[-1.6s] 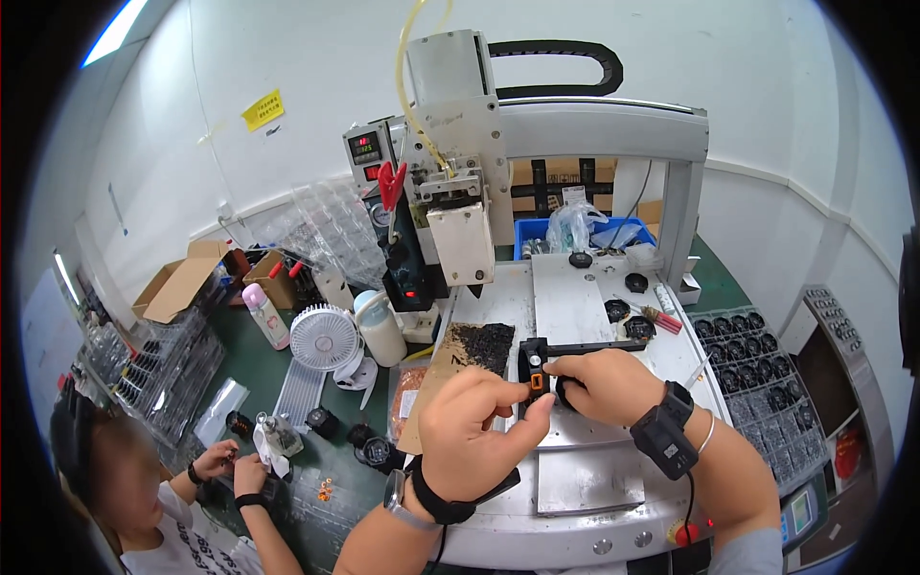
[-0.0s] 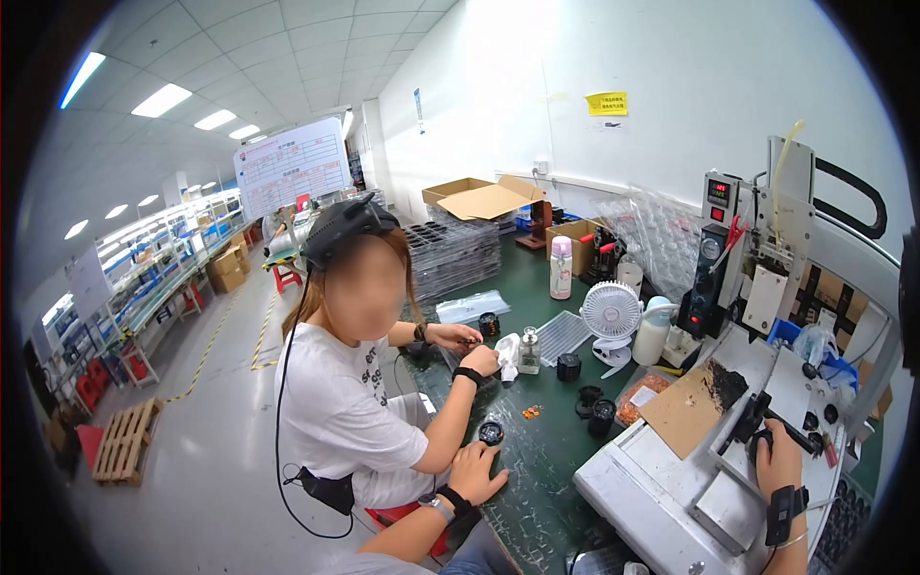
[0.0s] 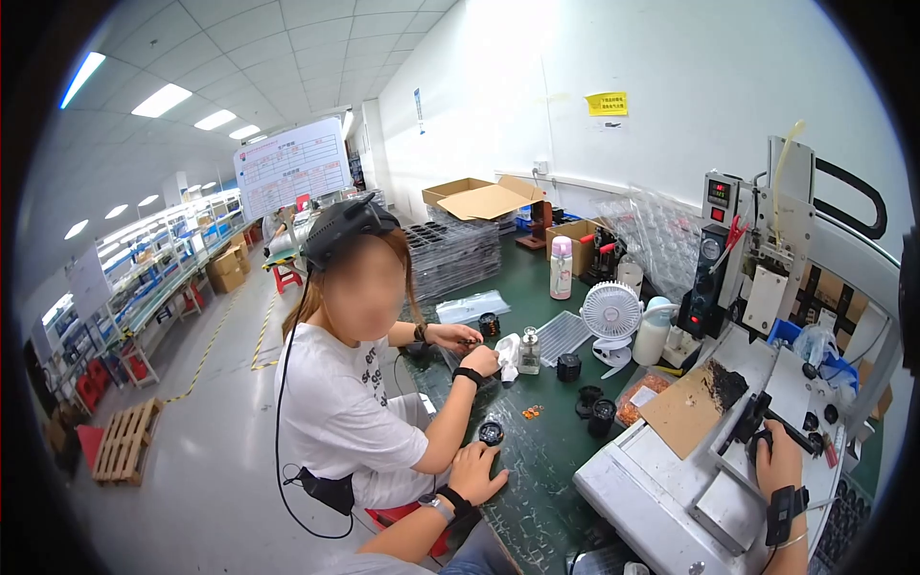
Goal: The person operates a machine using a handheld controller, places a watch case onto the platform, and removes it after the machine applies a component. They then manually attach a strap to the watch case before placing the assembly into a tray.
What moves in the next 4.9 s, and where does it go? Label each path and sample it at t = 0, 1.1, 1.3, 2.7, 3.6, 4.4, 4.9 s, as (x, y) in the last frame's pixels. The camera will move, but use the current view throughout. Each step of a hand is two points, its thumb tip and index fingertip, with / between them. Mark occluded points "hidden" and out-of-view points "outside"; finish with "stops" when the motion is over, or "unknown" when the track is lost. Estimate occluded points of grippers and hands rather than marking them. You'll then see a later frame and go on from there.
black watch case: (760, 444) (758, 446) (759, 446) (761, 443) (785, 434) (762, 425) (748, 419)
left hand: (506, 473)/(496, 449) (506, 473)/(496, 450) (506, 473)/(496, 450) (505, 471)/(484, 440) (678, 514)/(718, 445) (741, 444)/(765, 383) (743, 446)/(764, 376)
right hand: (765, 442)/(770, 423) (763, 443)/(768, 427) (764, 444)/(768, 427) (765, 444)/(769, 423) (791, 427)/(802, 419) (754, 404)/(770, 397) (760, 397)/(770, 395)

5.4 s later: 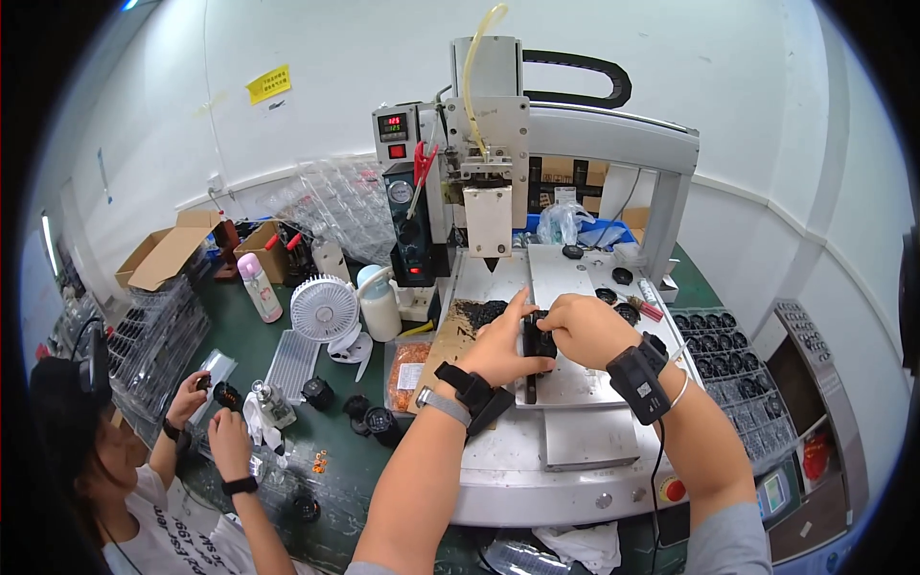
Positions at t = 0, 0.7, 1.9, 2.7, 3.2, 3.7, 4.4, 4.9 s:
black watch case: (540, 335) (546, 344) (549, 338) (555, 322) stops
cardboard sheet with black residue: (456, 341) (456, 341) (456, 341) (474, 356) (478, 337) (472, 323) (469, 319) (469, 346)
left hand: (547, 367)/(523, 290) (539, 369)/(540, 323) (547, 347)/(535, 312) (500, 382)/(444, 334) (496, 348)/(440, 308) (493, 325)/(433, 304) (485, 317)/(431, 307) (470, 367)/(430, 323)
right hand: (561, 332)/(543, 330) (596, 519)/(590, 488) (577, 524)/(598, 504) (575, 522)/(597, 502) unknown

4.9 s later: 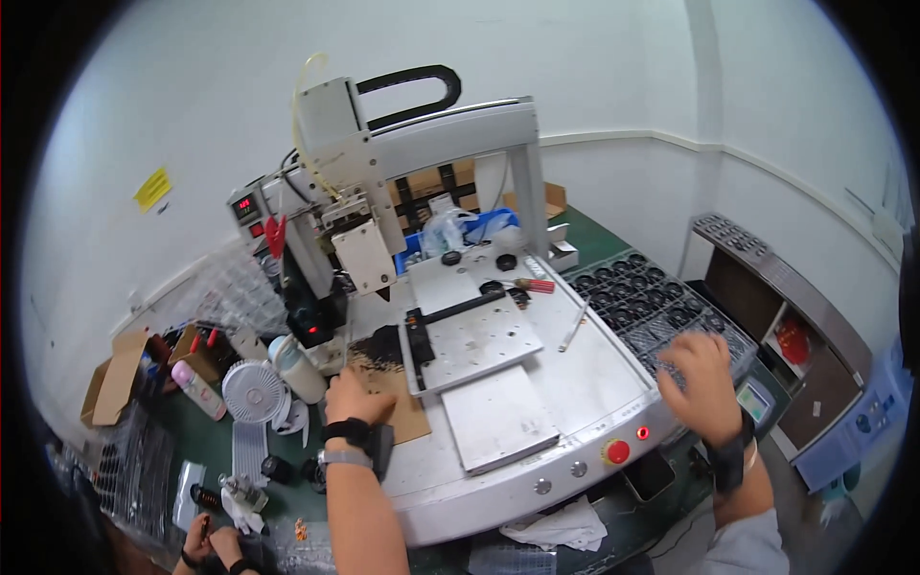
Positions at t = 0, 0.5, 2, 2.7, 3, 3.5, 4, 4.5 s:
left hand: (394, 400)/(348, 372) (421, 402)/(377, 365) (427, 388)/(391, 353) (420, 346)/(476, 342) (409, 355)/(459, 353) (416, 355)/(455, 350) (476, 403)/(447, 356) (476, 409)/(429, 345)
right hand: (666, 378)/(669, 363) (674, 315)/(678, 310) (722, 331)/(722, 321) (458, 395)/(427, 357) (468, 372)/(447, 344) (458, 391)/(444, 338) (464, 392)/(438, 336) (473, 403)/(443, 350)

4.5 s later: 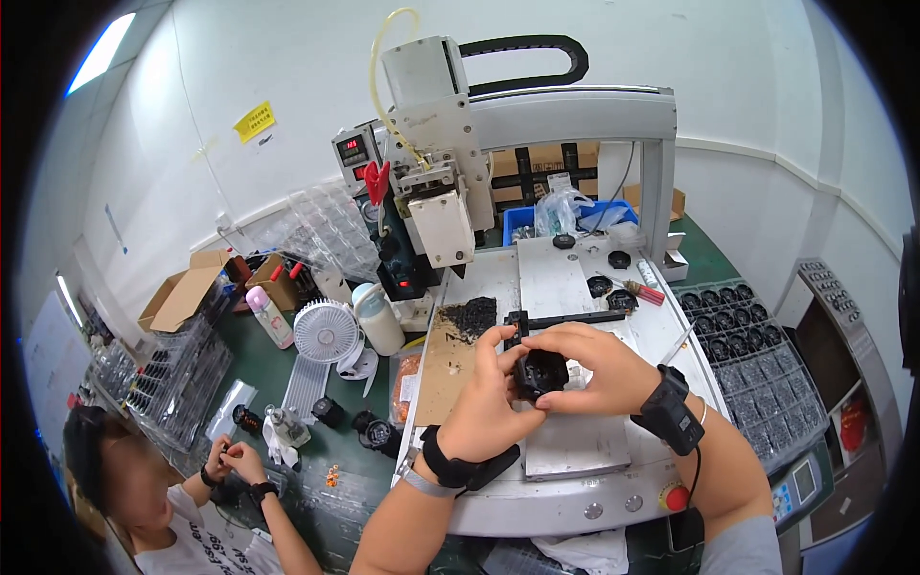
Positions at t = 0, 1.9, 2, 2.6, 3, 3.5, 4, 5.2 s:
black watch case: (540, 372) (531, 396) (531, 397) (530, 387) (565, 344) (597, 339) (596, 328) (549, 349)
black watch case: hidden hidden hidden hidden (555, 350) (592, 348) (584, 346) hidden
left hand: (547, 409)/(516, 332) (549, 414)/(548, 366) (549, 412)/(548, 364) (554, 407)/(552, 358) (519, 353)/(522, 336) (491, 342)/(501, 333) (488, 346)/(509, 338) (526, 339)/(512, 341)
right hand: (546, 404)/(530, 342) (533, 419)/(518, 387) (533, 418)/(518, 387) (535, 412)/(520, 378) (558, 369)/(554, 321) (600, 362)/(583, 323) (580, 337)/(606, 319) (556, 368)/(538, 340)

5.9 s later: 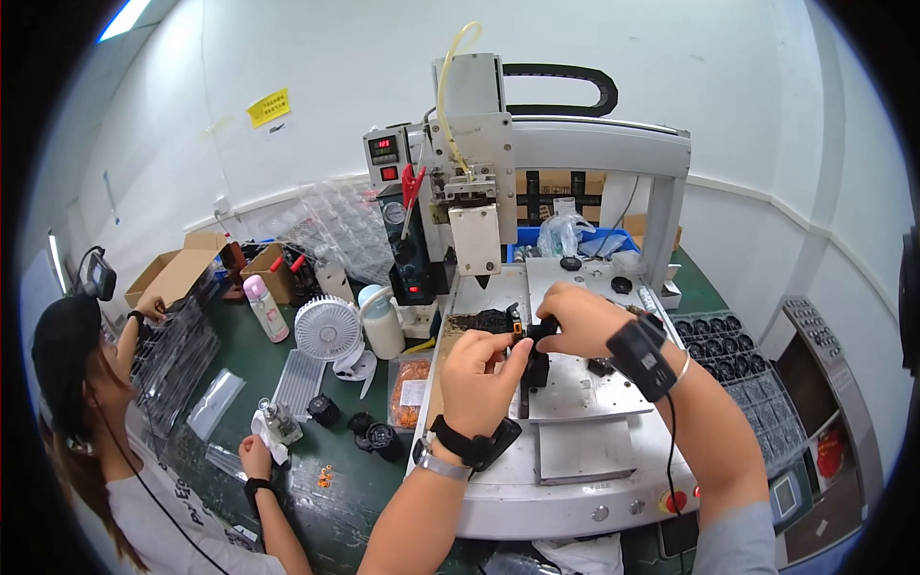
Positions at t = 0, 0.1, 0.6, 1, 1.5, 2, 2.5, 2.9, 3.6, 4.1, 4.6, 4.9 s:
black watch case: (516, 326) (510, 324) (503, 321) (502, 320) (491, 308) (337, 498) (344, 512) (350, 522) stops
black watch case: (543, 331) (538, 331) (539, 337) (539, 364) stops
cardboard sheet with black residue: (454, 342) (454, 342) (454, 342) (454, 342) (454, 342) (454, 342) (454, 342) (454, 342) (454, 342) (475, 367) (470, 369) (465, 350)
left hand: (526, 346)/(512, 342) (522, 346)/(508, 344) (514, 346)/(501, 341) (517, 343)/(503, 339) (496, 328)/(486, 331) (351, 511)/(342, 511) (511, 459)/(485, 421) (546, 388)/(518, 324) (545, 394)/(531, 335) (506, 393)/(475, 327) (496, 368)/(437, 324) (489, 353)/(429, 312)
right hand: (545, 353)/(544, 317) (536, 351)/(530, 314) (531, 353)/(529, 321) (539, 344)/(543, 338) (558, 344)/(541, 340) (607, 549)/(602, 519) (600, 529)/(597, 508) (591, 533)/(594, 514) (593, 534)/(599, 515) stops

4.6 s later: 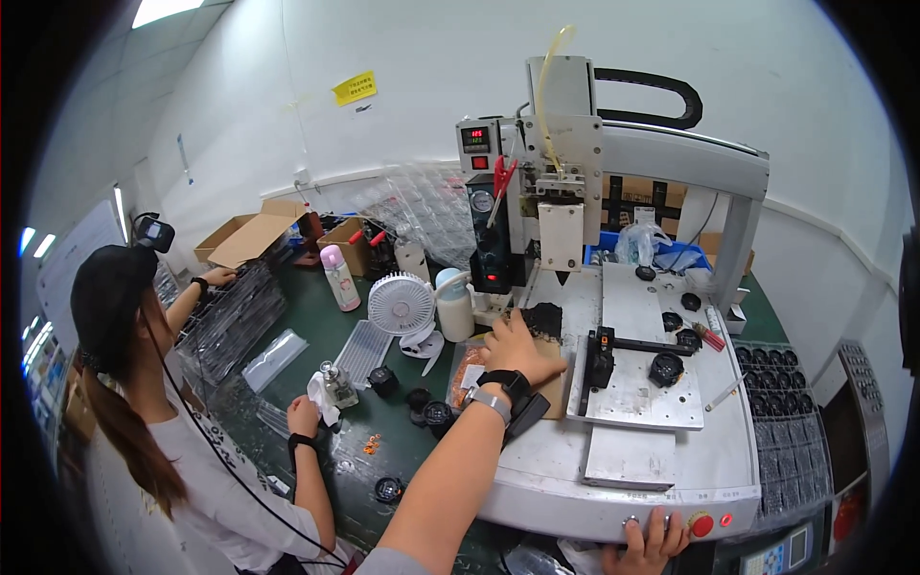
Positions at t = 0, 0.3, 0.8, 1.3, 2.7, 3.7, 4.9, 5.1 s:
black watch case: (666, 369) (666, 369) (666, 369) (666, 369) (654, 337) stops
cardboard sheet with black residue: (538, 359) (535, 341) (539, 337) (540, 335) (526, 359) stops
left hand: (560, 364)/(510, 313) (557, 347)/(504, 301) (562, 341)/(513, 303) (561, 338)/(516, 303) (580, 398)/(563, 349) (587, 403)/(573, 358) stops
right hand: (617, 542)/(631, 523) (620, 541)/(634, 522) (618, 542)/(633, 521) (629, 548)/(641, 526) (648, 351)/(656, 318) (652, 345)/(656, 323) (654, 343)/(666, 318) (654, 344)/(667, 318)

